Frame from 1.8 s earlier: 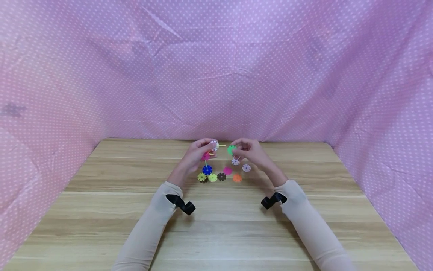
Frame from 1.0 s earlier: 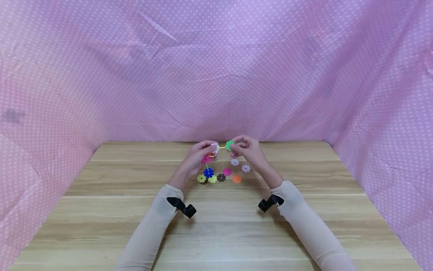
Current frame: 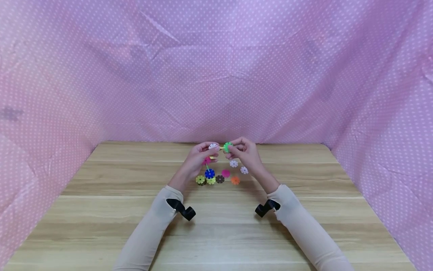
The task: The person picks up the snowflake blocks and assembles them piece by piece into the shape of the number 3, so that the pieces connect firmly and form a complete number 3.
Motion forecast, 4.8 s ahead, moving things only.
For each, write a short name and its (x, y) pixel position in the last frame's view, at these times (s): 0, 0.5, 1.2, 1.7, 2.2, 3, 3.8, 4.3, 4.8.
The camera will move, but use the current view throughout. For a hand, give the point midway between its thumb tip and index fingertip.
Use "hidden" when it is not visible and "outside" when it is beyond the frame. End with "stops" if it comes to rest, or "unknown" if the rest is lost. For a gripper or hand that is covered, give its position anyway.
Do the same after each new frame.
orange snowflake block: (235, 181) (235, 181) (235, 181) (235, 181) (235, 181) (235, 181) (235, 181) (236, 183) (230, 152)
right hand: (228, 147) (227, 150) (228, 149) (227, 150) (225, 150) (232, 182) (232, 184) (234, 186) (230, 152)

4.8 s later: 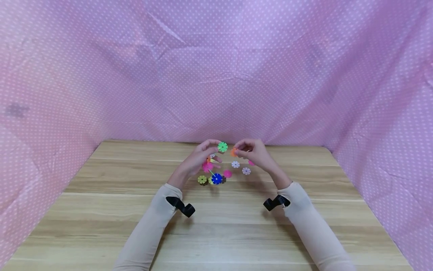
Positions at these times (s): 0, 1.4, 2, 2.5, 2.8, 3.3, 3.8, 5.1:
multicolored snowflake block chain: (208, 166) (207, 170) (206, 171) (206, 169) (207, 170) (212, 175) (212, 174) (206, 173)
orange snowflake block: (233, 152) (229, 151) (228, 152) (228, 151) (227, 151) (228, 151) (227, 151) (224, 152)
right hand: (233, 153) (227, 152) (227, 153) (225, 153) (226, 152) (226, 153) (231, 154) (231, 177)

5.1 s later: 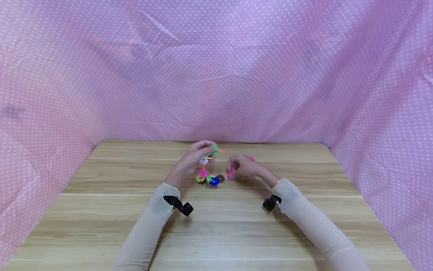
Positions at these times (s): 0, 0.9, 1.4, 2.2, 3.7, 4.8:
multicolored snowflake block chain: (204, 172) (203, 171) (206, 171) (207, 173) (206, 172) (215, 178)
green snowflake block: (214, 150) (214, 149) (214, 149) (214, 148) (214, 149) (214, 163)
pink snowflake block: (231, 175) (229, 149) (229, 150) (228, 151) (229, 150) (226, 154)
left hand: (214, 148) (213, 147) (215, 147) (217, 149) (218, 149) (222, 155)
right hand: (229, 175) (229, 148) (227, 149) stops

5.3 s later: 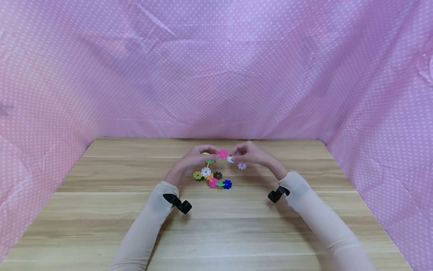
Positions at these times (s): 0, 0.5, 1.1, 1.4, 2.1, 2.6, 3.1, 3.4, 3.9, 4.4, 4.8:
pale lilac snowflake block: (242, 166) (242, 166) (240, 168) (240, 169) (236, 164) (229, 150) (227, 151) stops
right hand: (230, 159) (238, 166) (238, 170) (238, 172) (234, 164) (229, 151) (226, 152) stops

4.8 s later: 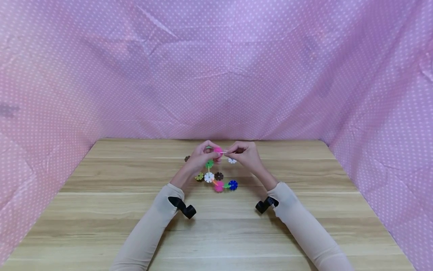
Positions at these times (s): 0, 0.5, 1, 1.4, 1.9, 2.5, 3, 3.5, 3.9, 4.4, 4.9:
multicolored snowflake block chain: (214, 181) (208, 181) (204, 179) (202, 180) (203, 180) (205, 181) (207, 181) stops
brown snowflake block: (219, 176) (219, 176) (219, 176) (219, 176) (221, 176) (229, 166) (228, 151) stops
right hand: (225, 154) (222, 157) (223, 170) (218, 175) (218, 178) (226, 166) (227, 151) stops

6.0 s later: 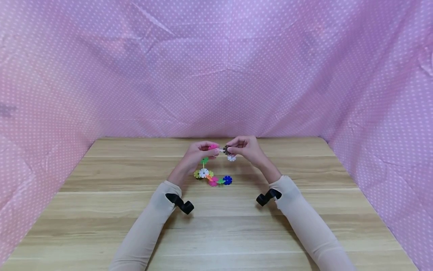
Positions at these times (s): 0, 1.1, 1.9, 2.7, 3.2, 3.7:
right hand: (226, 148) (225, 149) (232, 154) (230, 161) (232, 161) (233, 150)

